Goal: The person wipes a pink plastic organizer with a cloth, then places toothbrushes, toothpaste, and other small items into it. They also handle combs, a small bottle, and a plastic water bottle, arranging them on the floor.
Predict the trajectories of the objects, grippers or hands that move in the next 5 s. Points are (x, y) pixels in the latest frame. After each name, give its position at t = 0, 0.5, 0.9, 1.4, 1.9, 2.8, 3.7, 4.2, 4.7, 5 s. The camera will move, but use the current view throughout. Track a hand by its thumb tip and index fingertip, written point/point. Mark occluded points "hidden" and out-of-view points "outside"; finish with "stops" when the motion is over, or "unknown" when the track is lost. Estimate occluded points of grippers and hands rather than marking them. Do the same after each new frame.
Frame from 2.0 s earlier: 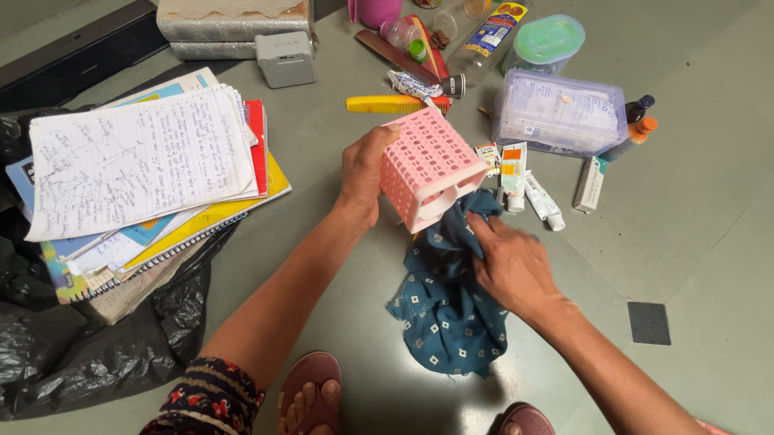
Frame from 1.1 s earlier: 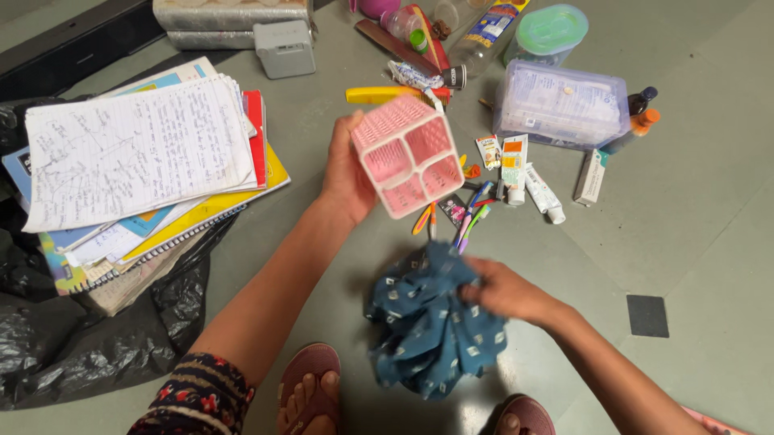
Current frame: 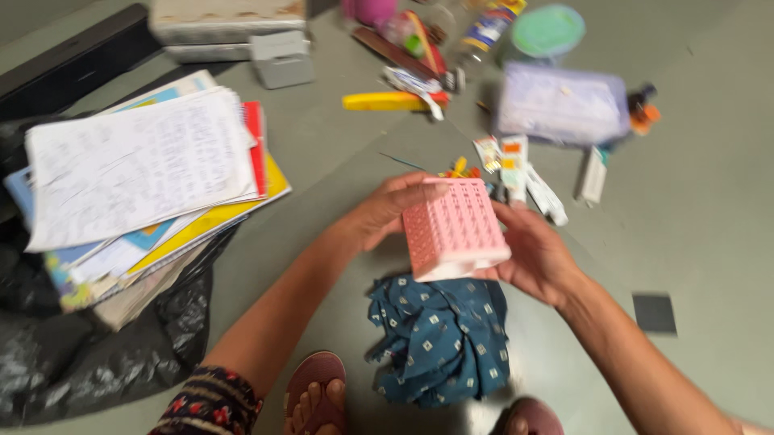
pink plastic organizer: (455, 228) (560, 188) (535, 218) (502, 189) (390, 169) (384, 194) stops
orange toothbrush: (436, 224) (436, 224) (436, 224) (436, 224) (436, 224) (450, 214) (430, 138) (406, 159) stops
yellow and pink toothbrush: (431, 201) (431, 201) (431, 201) (431, 201) (431, 201) (431, 201) (431, 201) (431, 201) (446, 202) (453, 199)
left hand: (434, 186)/(448, 180) (460, 188)/(453, 137) (444, 188)/(439, 145) (467, 228)/(478, 122) (389, 184)/(375, 111) (366, 185)/(353, 134) (381, 190)/(362, 130) (378, 199)/(368, 150) (378, 202)/(377, 162) (373, 191)/(367, 153)
right hand: (505, 208)/(465, 199) (526, 225)/(590, 172) (525, 245)/(573, 186) (553, 161)/(503, 165) (504, 161)/(493, 155) (448, 223)/(447, 213) (435, 150)/(430, 144) (438, 173)/(428, 168) (455, 222)/(439, 210) (459, 202)/(454, 193)

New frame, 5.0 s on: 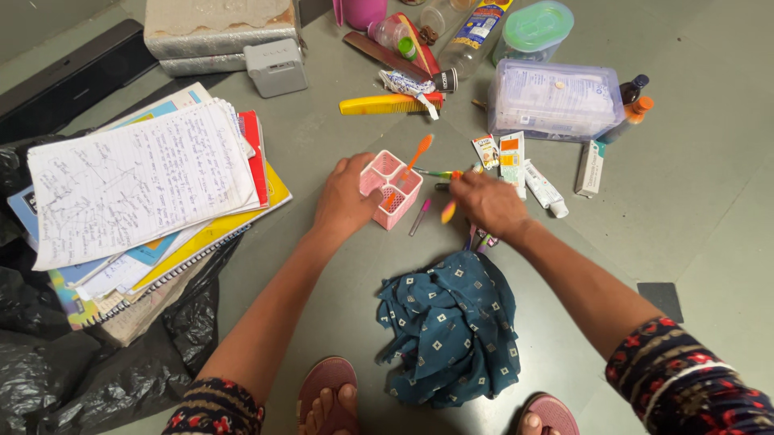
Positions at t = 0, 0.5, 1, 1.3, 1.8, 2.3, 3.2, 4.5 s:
pink plastic organizer: (389, 190) (402, 201) (400, 202) (393, 193) (394, 191) (395, 191) (396, 195) (389, 203)
yellow and pink toothbrush: (458, 197) (426, 149) (437, 146) (435, 154) (412, 167) stops
blue and purple toothbrush: (473, 234) (473, 234) (473, 234) (473, 234) (472, 219) (466, 183) (420, 171) (420, 171)
green and purple toothbrush: (483, 243) (483, 243) (483, 243) (483, 243) (483, 243) (483, 243) (483, 243) (480, 140)
left hand: (377, 192)/(369, 155) (408, 158)/(411, 141) (398, 180)/(401, 157) (388, 179)/(382, 146) (392, 189)/(393, 164) (391, 190)/(392, 165) (387, 192)/(390, 171) (393, 176)/(397, 158)
right hand: (462, 199)/(457, 191) (436, 153)/(426, 141) (468, 118)/(470, 105) (443, 137)/(450, 105) (461, 203)/(465, 192) (471, 172)/(478, 163) (468, 190)/(464, 179) (493, 136)/(500, 130)

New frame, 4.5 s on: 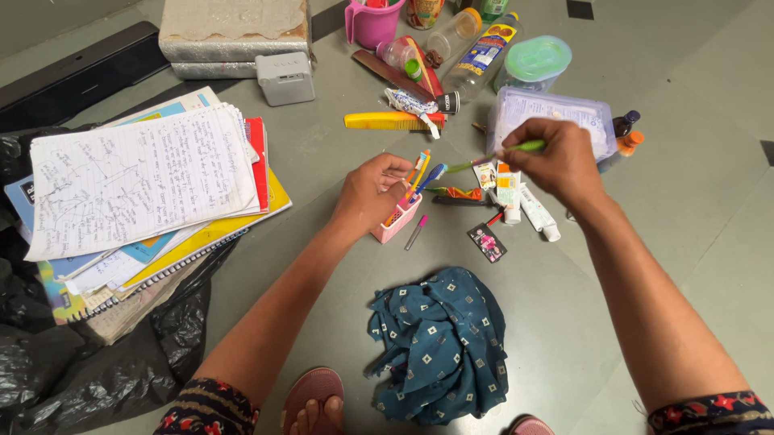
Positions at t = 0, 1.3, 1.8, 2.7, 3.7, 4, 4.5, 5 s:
pink plastic organizer: (397, 211) (379, 197) (379, 197) (414, 203) (401, 202) (400, 202) (406, 203) (407, 202)
orange toothbrush: (414, 175) (426, 156) (434, 158) (444, 164) stops
yellow and pink toothbrush: (415, 180) (433, 165) (441, 158) (439, 168) stops
blue and purple toothbrush: (424, 184) (440, 169) (447, 161) (456, 165) stops
green and purple toothbrush: (496, 156) hidden (442, 165) (428, 164) stops
black razor: (461, 201) (461, 201) (461, 201) (458, 198) (462, 207) (426, 195) (425, 198) (435, 203)
left hand: (401, 185)/(406, 168) (439, 185)/(418, 158) (439, 178)/(429, 163) (416, 213)/(416, 148) (384, 186)/(383, 166) (385, 191)/(386, 171) (390, 195)/(391, 175) (393, 196)/(397, 178)
right hand: (503, 153)/(510, 148) (468, 187)/(467, 185) (474, 195)/(469, 193) (471, 224)/(465, 189) (485, 221)/(474, 209) (450, 206)/(443, 189) stops

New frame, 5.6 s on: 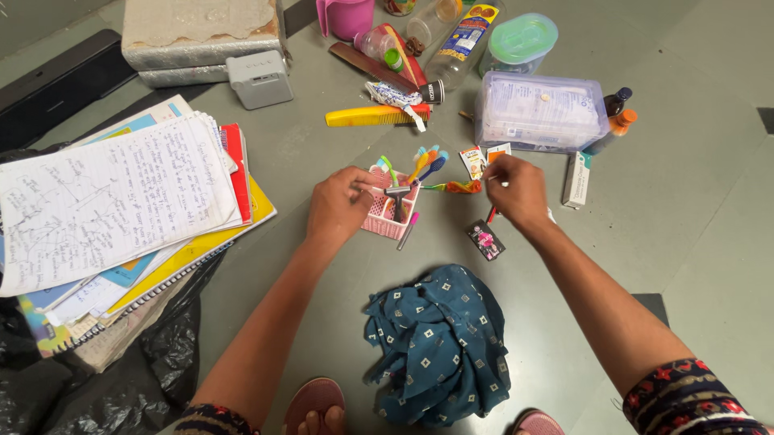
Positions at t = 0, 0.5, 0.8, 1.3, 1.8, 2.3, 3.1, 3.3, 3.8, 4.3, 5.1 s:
white and orange tube: (498, 160) (502, 163) (490, 183) (490, 183) (472, 207) stops
white toothpaste tube: (550, 215) (527, 192) (520, 186) (523, 192) (472, 243) (480, 262) (351, 178) (372, 188) (366, 197) (372, 204) (372, 204)
left hand: (367, 194)/(372, 179) (371, 171)/(375, 153) (377, 168)/(378, 147) (381, 170)/(384, 143) (397, 182)/(400, 151) (430, 240)/(434, 211) (360, 187)/(350, 175) (366, 196)/(361, 181) (360, 197)/(363, 183) (350, 194)/(351, 172) (345, 189)/(346, 168)
right hand: (491, 183)/(487, 175) (509, 187)/(509, 186) (523, 188)/(528, 178) (526, 208)/(535, 190) (477, 221)/(473, 203) (464, 232)/(464, 224) (432, 190)/(425, 184) (433, 191)/(426, 187) (456, 178)/(451, 177) (458, 196)/(454, 173) (459, 179)/(461, 167)

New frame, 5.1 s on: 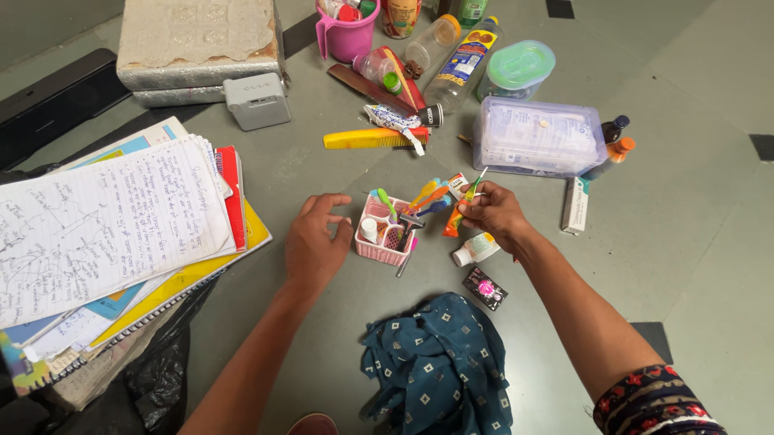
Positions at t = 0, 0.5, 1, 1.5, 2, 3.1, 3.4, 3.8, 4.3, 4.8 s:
pink plastic organizer: (385, 231) (384, 233) (395, 230) (392, 233) (395, 242) (395, 240) (395, 240) (394, 237) (383, 230) (389, 226)
small red pencil: (518, 251) (518, 251) (518, 251) (512, 243) (517, 249) (421, 249) (415, 253) hidden hidden hidden
left hand: (345, 221)/(347, 200) (388, 252)/(351, 198) (414, 256)/(367, 198) (403, 260)/(370, 206) (403, 270)/(381, 220) (402, 273)/(383, 219) (401, 274)/(382, 220) (410, 273)/(369, 210) (395, 260)/(354, 200) (395, 260)/(368, 198)
right hand: (462, 207)/(464, 194) (482, 201)/(494, 182) (536, 204)/(542, 193) (501, 266)/(506, 244) (511, 255)/(518, 255) (420, 252)/(419, 242) (418, 247)/(422, 241) (429, 250)/(428, 240) (471, 225)/(471, 219) (463, 189)/(465, 162)

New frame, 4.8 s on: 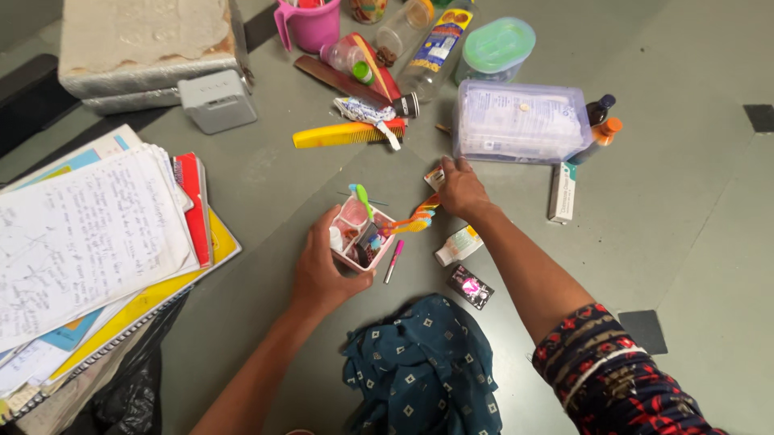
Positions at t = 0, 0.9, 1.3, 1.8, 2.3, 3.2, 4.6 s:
pink plastic organizer: (362, 237) (362, 246) (364, 252) (363, 248) (368, 255) (428, 250) (435, 288)
small white sachet: (435, 179) (367, 200) (353, 218) (355, 220) hidden hidden hidden
black and pink packet: (470, 286) (470, 286) (470, 286) (470, 286) (470, 286) (470, 286) (474, 230)
left hand: (371, 273)/(336, 208) (371, 284)/(336, 216) (371, 287)/(336, 217) (368, 287)/(344, 217) (367, 295)/(355, 232) (421, 285)/(396, 199) (416, 330)/(422, 247)
right hand: (444, 186)/(445, 157) (383, 187)/(382, 179) (371, 204)/(374, 196) (381, 207)/(376, 201) (374, 222)/(360, 208) (461, 270)/(443, 201) (484, 238)/(491, 225)

